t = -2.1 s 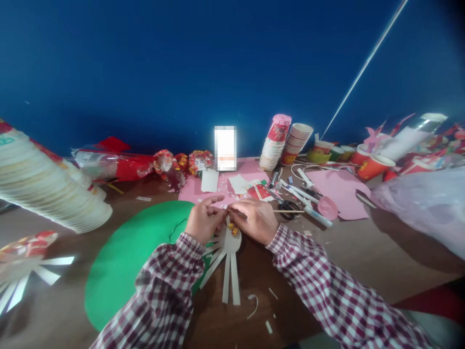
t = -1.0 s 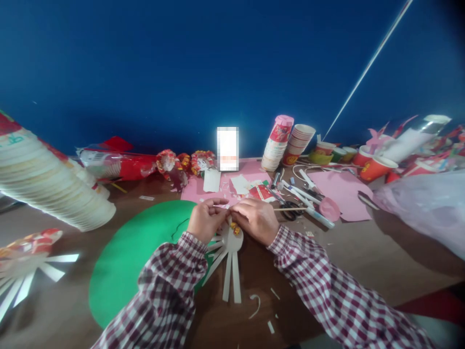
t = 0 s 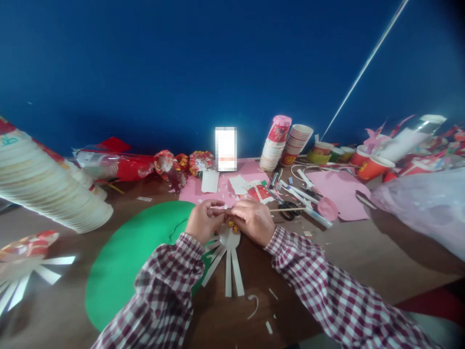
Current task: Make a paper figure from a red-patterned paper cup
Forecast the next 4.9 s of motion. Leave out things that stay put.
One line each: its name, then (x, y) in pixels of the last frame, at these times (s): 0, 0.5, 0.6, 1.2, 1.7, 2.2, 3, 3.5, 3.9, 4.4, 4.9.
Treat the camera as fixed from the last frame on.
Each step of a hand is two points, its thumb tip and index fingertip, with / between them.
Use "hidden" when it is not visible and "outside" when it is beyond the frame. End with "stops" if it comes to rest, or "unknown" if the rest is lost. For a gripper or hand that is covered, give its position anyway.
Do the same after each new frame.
left hand: (232, 215)/(225, 205) (232, 217)/(227, 207) (232, 217)/(227, 206) (230, 218)/(228, 208) (232, 219)/(231, 214) (230, 213)/(230, 215) (229, 214)/(229, 214) (229, 215)/(229, 213) (227, 209)/(226, 206) stops

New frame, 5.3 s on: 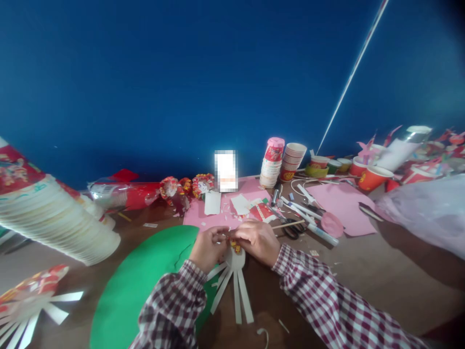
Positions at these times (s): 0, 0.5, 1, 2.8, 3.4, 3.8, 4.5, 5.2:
left hand: (233, 241)/(230, 230) (231, 231)/(228, 227) (232, 235)/(228, 230) (231, 250)/(238, 235) (228, 248)/(234, 234) (227, 248)/(232, 231) (231, 247)/(234, 230) (227, 246)/(235, 235)
right hand: (233, 241)/(234, 242) (234, 239)/(232, 240) (233, 237)/(232, 239) (234, 252)/(231, 254) (232, 249)/(231, 249) (231, 246)/(228, 243) (234, 245)/(229, 239) (238, 242)/(230, 237)

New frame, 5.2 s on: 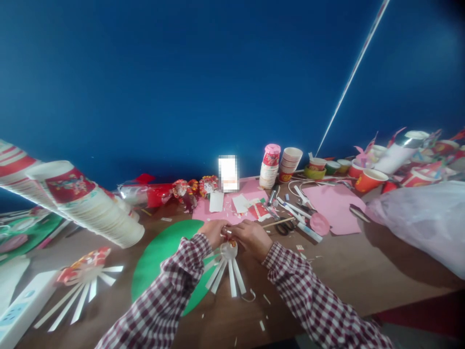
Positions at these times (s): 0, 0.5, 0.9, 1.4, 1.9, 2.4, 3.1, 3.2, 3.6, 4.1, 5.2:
paper cup cut into strips with curled petals: (229, 249) (230, 249) (230, 249) (229, 246) (227, 244) (225, 245) (225, 248) (225, 249) (227, 247) (227, 247) (227, 238)
thin wooden skewer: (265, 226) (274, 227) (273, 227) stops
left hand: (227, 239)/(233, 230) (223, 230)/(225, 222) (211, 239)/(210, 231) (226, 258)/(228, 254) (226, 258)/(228, 255) (224, 247)/(222, 231) (225, 238)/(222, 225) (227, 239)/(224, 227) (223, 229)/(221, 222) (226, 235)/(227, 225) (216, 222)/(211, 218)
right hand: (235, 236)/(228, 232) (242, 231)/(239, 229) (242, 232)/(242, 232) (231, 246)/(230, 237) (232, 242)/(230, 230) (230, 245)/(226, 234) (230, 246)/(228, 234) (230, 246)/(228, 234) (231, 246)/(229, 230) (232, 247)/(229, 230) (231, 242)/(230, 229)

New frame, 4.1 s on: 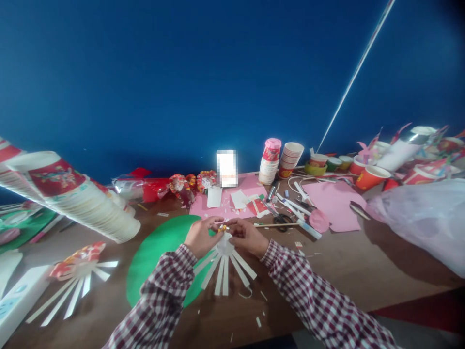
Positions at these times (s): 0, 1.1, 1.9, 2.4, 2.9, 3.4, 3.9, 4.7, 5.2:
paper cup cut into strips with curled petals: (225, 243) (224, 235) (223, 243) (224, 249) (222, 251) (219, 249) (216, 246) (216, 249) (216, 251)
thin wooden skewer: (270, 225) (270, 225) (270, 225) (270, 225) (270, 225) (270, 225) (257, 225) (241, 220) (243, 219)
left hand: (223, 231)/(224, 221) (213, 219)/(208, 214) (217, 219)/(214, 226) (215, 224)/(213, 214) (216, 231)/(222, 217) (224, 228)/(222, 223) (216, 226)/(214, 225) (216, 226)/(214, 221) (218, 227)/(216, 221)
right hand: (229, 243)/(227, 226) (228, 238)/(228, 226) (230, 230)/(228, 221) (225, 223)/(227, 223) (224, 224)/(228, 225) (228, 222)/(227, 220) (255, 225)/(254, 227) (230, 220)/(225, 218) (227, 220)/(222, 220)

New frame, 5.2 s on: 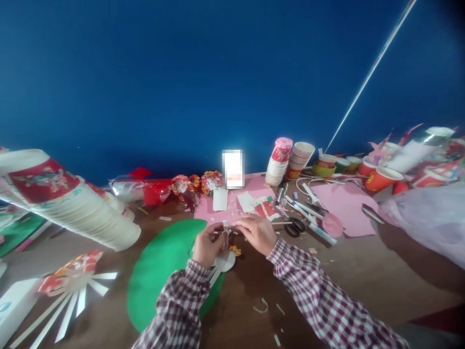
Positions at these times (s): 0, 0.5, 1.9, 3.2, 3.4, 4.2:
thin wooden skewer: (258, 225) (257, 223) (263, 229) (268, 231) stops
left hand: (228, 232)/(224, 225) (229, 234)/(227, 226) (228, 232)/(231, 232) (229, 231)/(230, 238) stops
right hand: (239, 226)/(233, 225) (240, 224)/(233, 223) (237, 230)/(230, 229) (237, 232)/(228, 229) (237, 231)/(229, 230) (233, 234)/(232, 234)

